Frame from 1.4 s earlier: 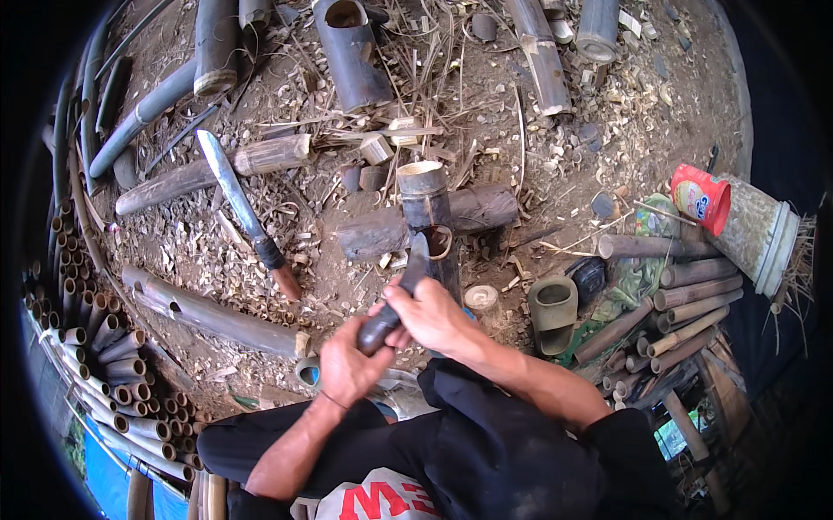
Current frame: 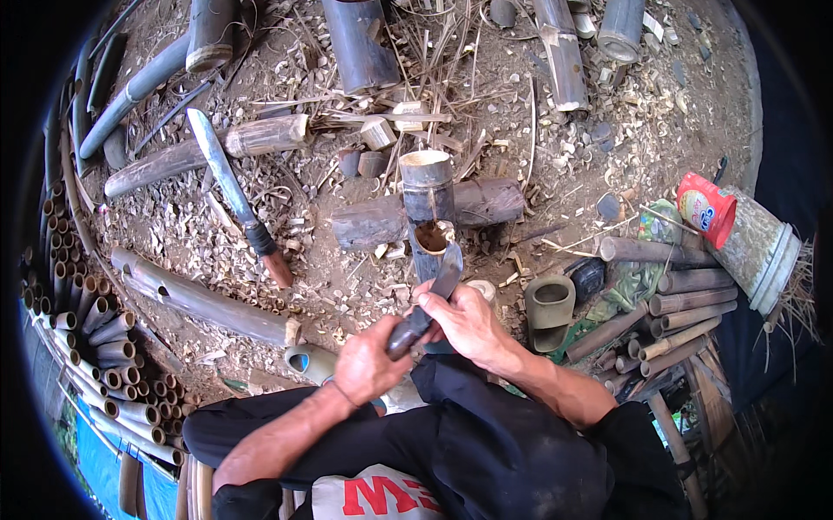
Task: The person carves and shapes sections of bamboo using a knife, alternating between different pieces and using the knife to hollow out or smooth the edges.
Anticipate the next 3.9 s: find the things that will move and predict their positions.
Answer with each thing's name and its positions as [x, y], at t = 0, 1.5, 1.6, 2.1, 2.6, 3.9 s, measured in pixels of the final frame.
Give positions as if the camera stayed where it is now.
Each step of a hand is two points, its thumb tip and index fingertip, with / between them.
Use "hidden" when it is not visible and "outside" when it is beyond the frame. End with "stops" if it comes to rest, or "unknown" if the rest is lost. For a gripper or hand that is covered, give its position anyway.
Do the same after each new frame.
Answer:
small carving knife with dark handle: [429, 305] [515, 276] [498, 271] [470, 281] [438, 283] [489, 258]
left hand: [409, 352]/[401, 326] [510, 353]/[497, 290] [525, 355]/[510, 289] [469, 264]/[490, 253] [445, 273]/[448, 287] [336, 243]/[315, 238]
right hand: [421, 293]/[416, 296] [484, 320]/[489, 278] [508, 317]/[502, 258] [505, 302]/[493, 273] [450, 321]/[448, 276] [516, 256]/[504, 243]

